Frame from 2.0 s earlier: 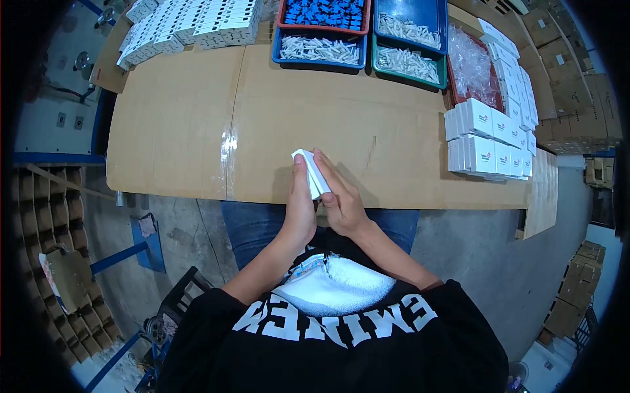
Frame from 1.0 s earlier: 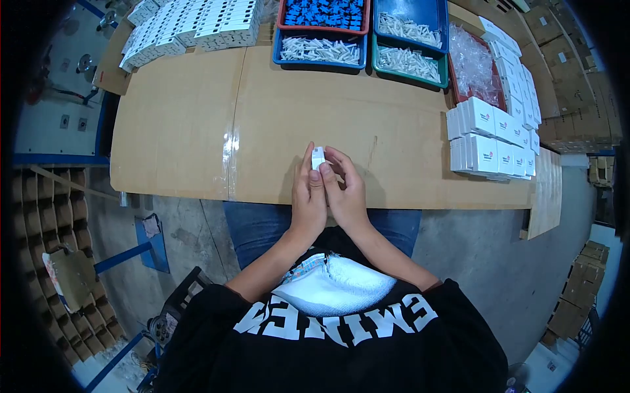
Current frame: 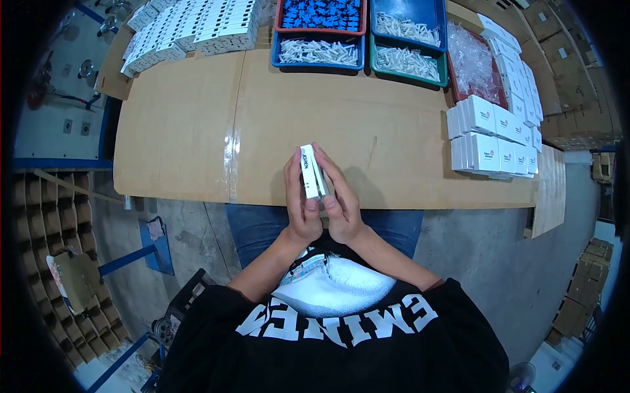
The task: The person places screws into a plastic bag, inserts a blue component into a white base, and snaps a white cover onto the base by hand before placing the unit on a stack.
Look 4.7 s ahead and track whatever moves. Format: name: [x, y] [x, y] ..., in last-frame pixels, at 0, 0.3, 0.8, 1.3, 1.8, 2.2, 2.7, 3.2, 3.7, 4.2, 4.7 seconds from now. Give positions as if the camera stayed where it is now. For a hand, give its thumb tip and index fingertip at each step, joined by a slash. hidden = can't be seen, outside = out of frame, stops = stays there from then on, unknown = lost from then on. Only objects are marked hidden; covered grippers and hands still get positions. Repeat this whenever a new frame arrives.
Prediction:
white square plastic base: [309, 173] [309, 171] [313, 167] [308, 171] [309, 170] [303, 170] [309, 181] [327, 178] [329, 172] [327, 169] [318, 184]
white square plastic cover: [320, 172] [320, 171] [322, 165] [314, 168] [314, 168] [309, 168] [314, 176] [333, 174] [334, 169] [334, 166] [324, 181]
left hand: [315, 201]/[296, 151] [308, 195]/[298, 149] [299, 163]/[310, 152] [307, 162]/[319, 166] [307, 163]/[321, 169] [300, 163]/[314, 164] [298, 161]/[323, 170] [338, 192]/[321, 147] [341, 198]/[318, 148] [342, 197]/[313, 144] [337, 202]/[314, 153]
right hand: [326, 194]/[320, 152] [323, 193]/[320, 155] [321, 191]/[317, 155] [323, 191]/[321, 164] [319, 189]/[318, 164] [317, 187]/[314, 162] [332, 170]/[320, 165] [329, 169]/[327, 152] [333, 176]/[333, 147] [352, 171]/[337, 140] [322, 165]/[310, 159]

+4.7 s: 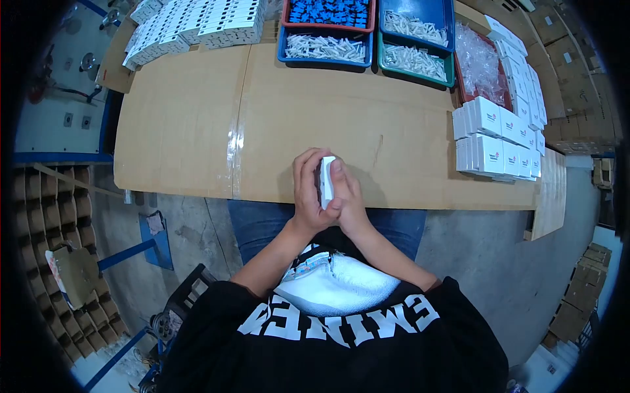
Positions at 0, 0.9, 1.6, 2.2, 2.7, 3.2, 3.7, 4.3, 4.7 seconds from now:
white square plastic base: [325, 182] [305, 166] [308, 173] [338, 195] [341, 203] [342, 203] [297, 183] [313, 180] [310, 182]
white square plastic cover: [331, 180] [317, 168] [310, 162] [346, 198] [351, 205] [350, 205] [308, 178] [322, 178] [318, 180]
left hand: [345, 201]/[322, 150] [321, 180]/[304, 139] [272, 148]/[314, 150] [327, 210]/[339, 163] [344, 216]/[346, 169] [342, 216]/[345, 170] [282, 156]/[314, 154] [301, 202]/[307, 154] [307, 204]/[305, 154]
right hand: [330, 163]/[316, 157] [339, 172]/[323, 147] [349, 157]/[334, 153] [350, 156]/[326, 173] [351, 158]/[333, 179] [351, 155]/[332, 177] [322, 173]/[314, 166] [300, 178]/[312, 161] [313, 175]/[308, 162]

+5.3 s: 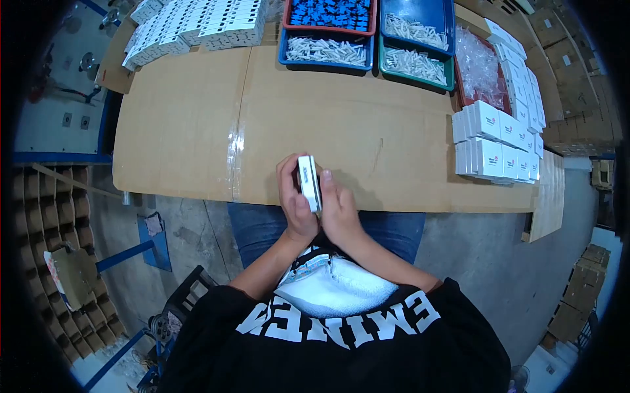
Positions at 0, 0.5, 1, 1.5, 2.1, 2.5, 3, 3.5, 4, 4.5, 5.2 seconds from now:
white square plastic base: [307, 183] [296, 179] [308, 172] [323, 171] [327, 171] [329, 171] [324, 172] [325, 164] [325, 168] [329, 171] [321, 170]
white square plastic cover: [316, 182] [305, 172] [318, 171] [331, 168] [335, 168] [337, 168] [337, 166] [331, 162] [334, 159] [336, 167] [330, 167]
left hand: [299, 198]/[298, 157] [271, 156]/[297, 144] [308, 167]/[319, 164] [329, 175]/[326, 158] [333, 173]/[333, 157] [333, 174]/[335, 161] [326, 174]/[329, 160] [342, 194]/[305, 143] [340, 197]/[311, 147] [342, 200]/[319, 146] [335, 187]/[313, 149]
right hand: [320, 176]/[310, 172] [322, 193]/[325, 156] [318, 201]/[321, 157] [336, 198]/[331, 152] [347, 193]/[336, 153] [350, 191]/[337, 155] [353, 185]/[337, 152] [334, 174]/[334, 146] [338, 175]/[333, 150] [330, 172]/[332, 151] [333, 169]/[331, 157]

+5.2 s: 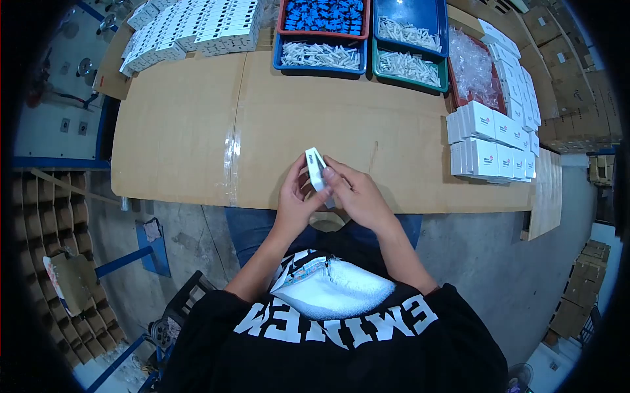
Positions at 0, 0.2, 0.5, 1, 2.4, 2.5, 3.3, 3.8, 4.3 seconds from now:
white square plastic base: [316, 174] [304, 176] [315, 164] [299, 176] [301, 174] [301, 173] [315, 176] [330, 185] [328, 187]
white square plastic cover: [325, 171] [315, 168] [326, 157] [310, 167] [309, 169] [309, 169] [323, 177] [336, 181] [336, 183]
left hand: [330, 190]/[308, 153] [296, 162]/[301, 152] [313, 171]/[319, 161] [302, 166]/[314, 166] [300, 163]/[308, 165] [299, 163]/[309, 166] [331, 191]/[310, 153] [339, 209]/[327, 158] [340, 212]/[324, 158]
right hand: [328, 172]/[325, 161] [323, 198]/[325, 162] [330, 182]/[327, 164] [324, 191]/[322, 167] [330, 176]/[319, 164] [331, 175]/[320, 165] [337, 170]/[326, 161] [327, 173]/[329, 157] [332, 171]/[327, 157]

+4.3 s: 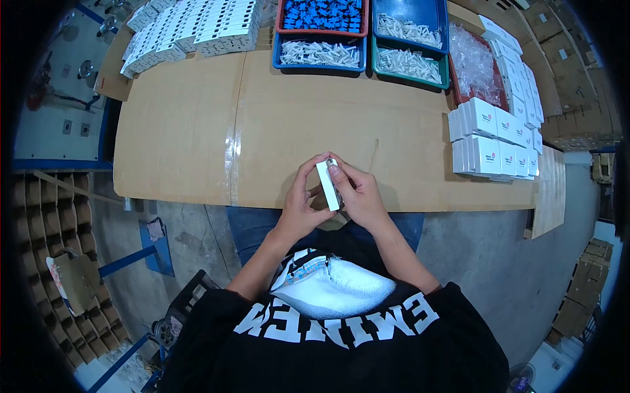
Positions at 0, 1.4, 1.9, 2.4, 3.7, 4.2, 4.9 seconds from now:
left hand: [339, 211]/[323, 157] [341, 204]/[315, 151] [338, 207]/[316, 154] [339, 207]/[319, 157] [341, 206]/[323, 157] [343, 208]/[322, 159] [343, 198]/[320, 154]
right hand: [331, 169]/[326, 156] [322, 177]/[322, 168] [331, 172]/[320, 183] [332, 174]/[322, 184] [338, 165]/[328, 186] [343, 164]/[331, 185] [340, 159]/[327, 180]

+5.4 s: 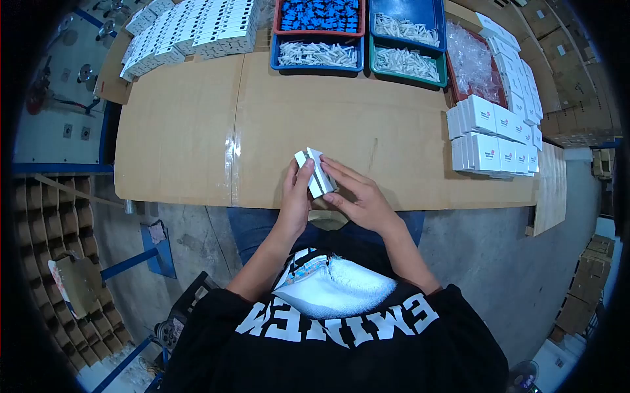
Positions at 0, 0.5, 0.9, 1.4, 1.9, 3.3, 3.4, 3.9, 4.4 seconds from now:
white square plastic base: [309, 175] [317, 174] [321, 175] [323, 156] [319, 141] stops
white square plastic cover: [322, 170] [338, 161] [346, 158] [375, 141] [377, 141] stops
left hand: [308, 160]/[313, 154] [316, 169]/[319, 160] [312, 169]/[321, 157] [326, 179]/[302, 148] [323, 162]/[299, 125] [325, 161]/[301, 122] [324, 159]/[301, 119] [326, 158]/[301, 118] [323, 154]/[296, 117]
right hand: [326, 201]/[324, 163] [343, 180]/[340, 162] [359, 165]/[351, 153] [382, 165]/[381, 172] [372, 161]/[379, 147] [494, 49]/[496, 52] [490, 44]/[494, 50] [489, 49]/[492, 53] [492, 36]/[492, 34]

